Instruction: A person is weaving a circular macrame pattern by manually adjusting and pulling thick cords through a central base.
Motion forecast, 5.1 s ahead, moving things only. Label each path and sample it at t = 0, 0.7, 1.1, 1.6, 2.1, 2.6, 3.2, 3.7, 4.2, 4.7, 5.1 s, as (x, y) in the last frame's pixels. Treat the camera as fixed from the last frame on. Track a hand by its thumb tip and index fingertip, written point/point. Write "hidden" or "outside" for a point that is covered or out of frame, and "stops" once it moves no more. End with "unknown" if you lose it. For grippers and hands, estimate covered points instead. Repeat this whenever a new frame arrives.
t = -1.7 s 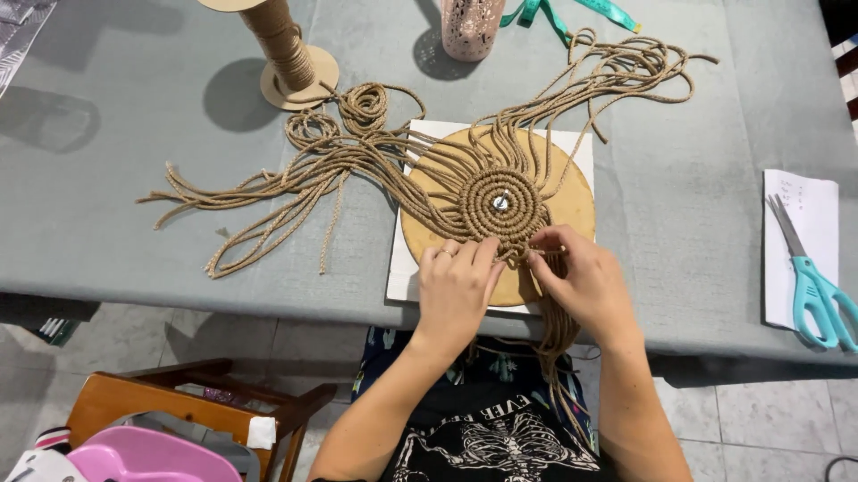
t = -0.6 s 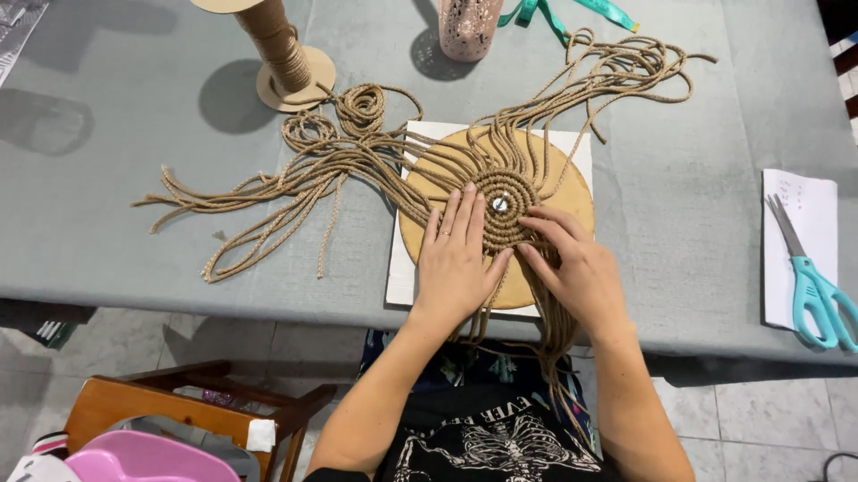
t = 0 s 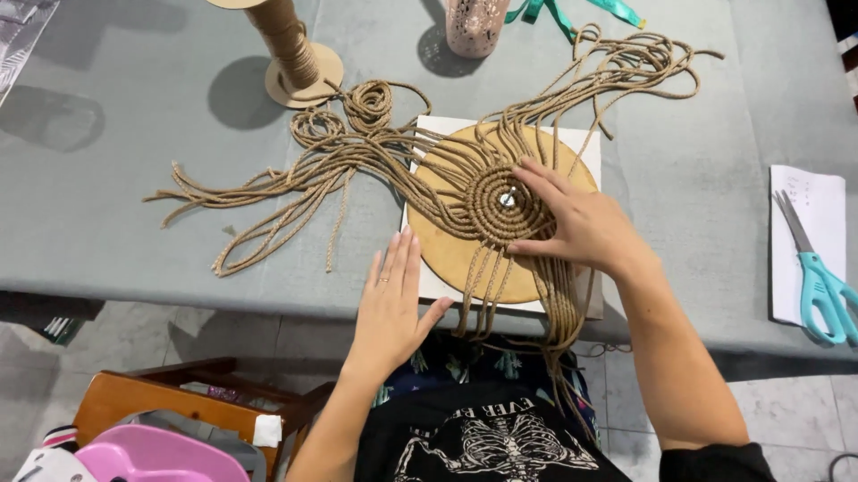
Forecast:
left hand: (456, 302)/(417, 240) (470, 297)/(431, 229) (512, 281)/(491, 209) (506, 335)/(496, 269) (510, 289)/(513, 260) (461, 204)/(465, 205) (509, 263)/(518, 238) (312, 307)/(287, 291) (468, 238)/(463, 231) (497, 249)/(497, 246) (481, 246)/(488, 251)
right hand: (506, 256)/(516, 171) (510, 234)/(521, 187) (527, 273)/(547, 262) (520, 286)/(537, 273) (513, 276)/(527, 273) (523, 270)/(522, 261) (516, 276)/(516, 267) (531, 264)/(537, 266) (533, 265)/(544, 248) (524, 260)/(522, 244) (514, 251)/(518, 242)

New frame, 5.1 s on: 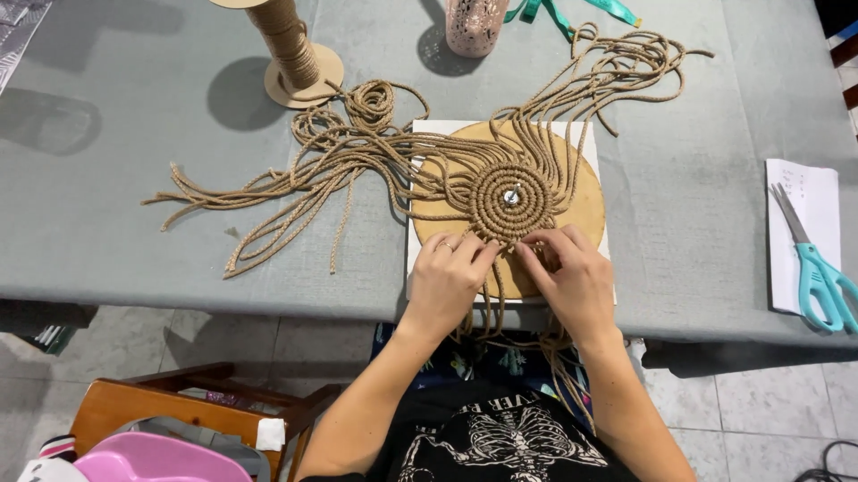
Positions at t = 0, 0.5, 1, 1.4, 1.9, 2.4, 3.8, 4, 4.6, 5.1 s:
left hand: (487, 243)/(494, 248) (469, 249)/(475, 260) (476, 249)/(478, 242) (520, 246)/(521, 239) (507, 254)/(505, 241) (458, 371)/(434, 361) (500, 255)/(495, 251) (497, 271)/(489, 268) (499, 263)/(488, 249) (520, 270)/(510, 249)
right hand: (520, 248)/(523, 238) (512, 245)/(518, 238) (525, 239)/(522, 239) (533, 244)/(531, 235) (521, 253)/(519, 240) (529, 251)/(532, 240) (514, 246)/(519, 236) (516, 242)/(524, 238) (513, 256)/(518, 223) (526, 278)/(541, 273)

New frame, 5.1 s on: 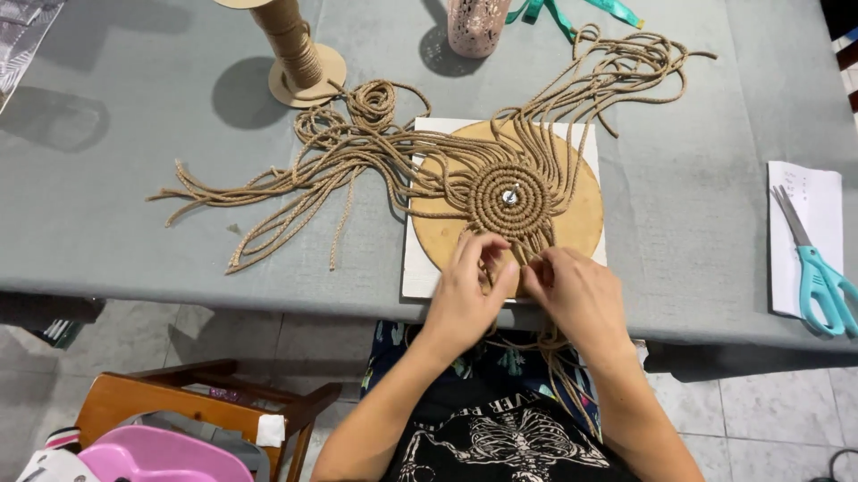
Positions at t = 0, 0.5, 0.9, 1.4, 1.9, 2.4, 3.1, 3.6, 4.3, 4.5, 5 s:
left hand: (517, 268)/(508, 247) (545, 352)/(562, 332) (432, 143)/(425, 115) (519, 251)/(520, 229) (430, 389)/(434, 383) (513, 255)/(512, 236) (498, 248)/(497, 245) (468, 320)/(469, 317) (523, 246)/(521, 235) (514, 243)/(515, 229) (517, 254)/(512, 251)
right hand: (524, 276)/(539, 272) (534, 255)/(520, 249) (535, 239)/(528, 237) (521, 264)/(522, 253) (532, 250)/(531, 245) (528, 244)/(533, 229) (522, 246)/(520, 237) (513, 243)/(519, 239) (526, 248)/(531, 235) (528, 249)/(529, 243) (526, 246)/(527, 250)

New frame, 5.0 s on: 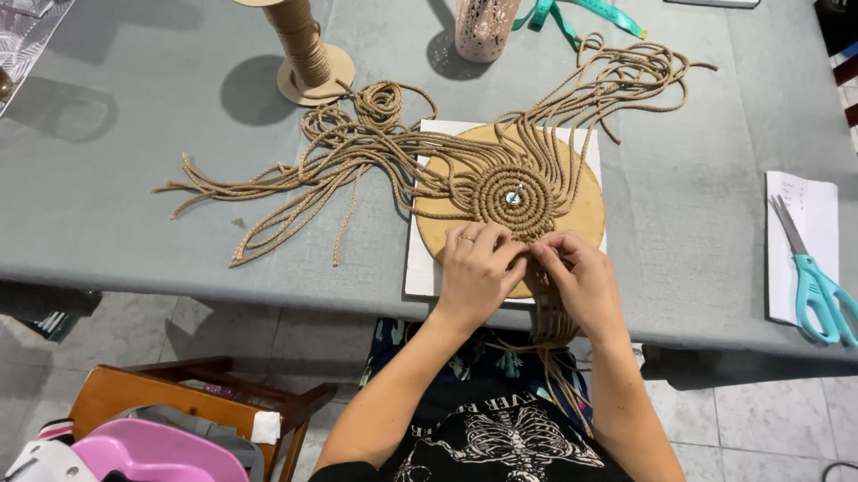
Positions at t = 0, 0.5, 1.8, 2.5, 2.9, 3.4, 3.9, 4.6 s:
left hand: (523, 254)/(519, 252) (454, 386)/(435, 375) (495, 283)/(491, 276) (518, 251)/(509, 232) (519, 261)/(520, 260) (558, 346)/(565, 337) (532, 250)/(530, 224) (467, 343)/(473, 322)
right hand: (533, 247)/(534, 251) (535, 246)/(535, 253) (527, 239)/(534, 235) (537, 249)/(538, 232) (529, 278)/(550, 280) (554, 253)/(540, 246) (550, 246)/(556, 229) (552, 256)/(552, 251)

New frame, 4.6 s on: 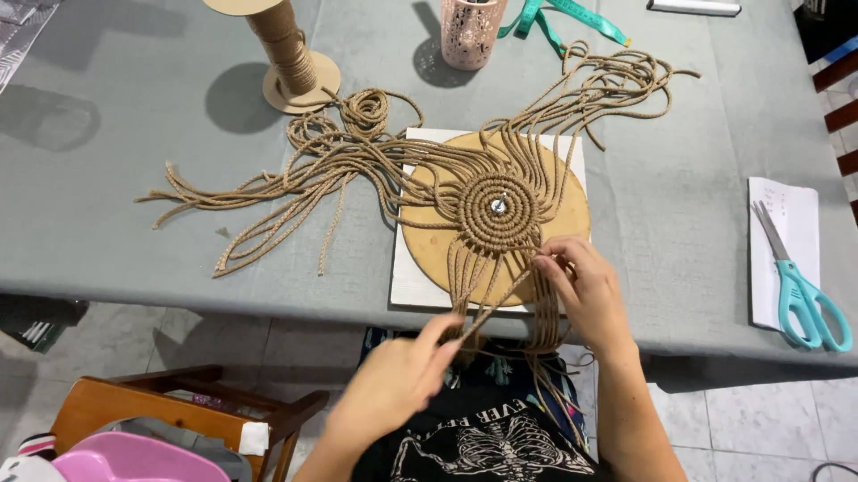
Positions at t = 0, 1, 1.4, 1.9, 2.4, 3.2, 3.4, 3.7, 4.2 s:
left hand: (454, 349)/(461, 328) (501, 246)/(505, 249) (504, 290)/(490, 292) (533, 237)/(528, 219) (518, 244)/(515, 242) (511, 361)/(484, 328) (526, 276)/(520, 234) (491, 250)/(491, 242) (497, 260)/(503, 267)
right hand: (540, 261)/(540, 256) (530, 258)/(528, 244) (520, 250)/(522, 243) (541, 244)/(532, 243) (527, 260)/(531, 251) (526, 255)/(529, 258) (525, 255)/(527, 256) (535, 256)/(533, 241) (520, 249)/(520, 240)

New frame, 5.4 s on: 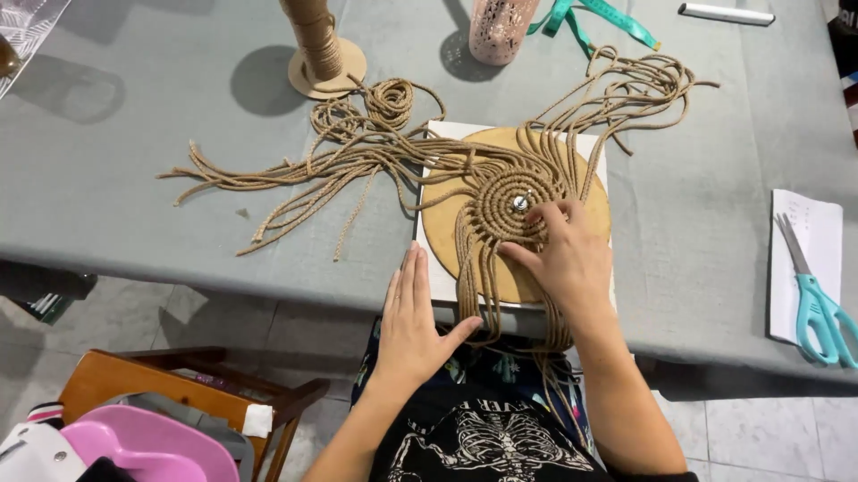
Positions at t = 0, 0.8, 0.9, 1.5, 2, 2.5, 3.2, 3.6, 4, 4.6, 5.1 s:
left hand: (484, 323)/(422, 252) (516, 232)/(515, 183) (519, 235)/(512, 183) (513, 318)/(505, 273) (527, 316)/(540, 319) (522, 260)/(520, 248) (425, 356)/(409, 323) (488, 250)/(489, 242) (509, 254)/(506, 245) (495, 274)/(482, 273) (520, 249)/(529, 240)
right hand: (504, 248)/(532, 222) (517, 243)/(550, 197) (515, 252)/(553, 199) (533, 277)/(546, 277) (544, 286)/(515, 270) (532, 261)/(533, 255) (533, 267)/(531, 263) (549, 258)/(540, 244) (528, 266)/(527, 246) (519, 254)/(525, 247) (556, 254)/(533, 248)

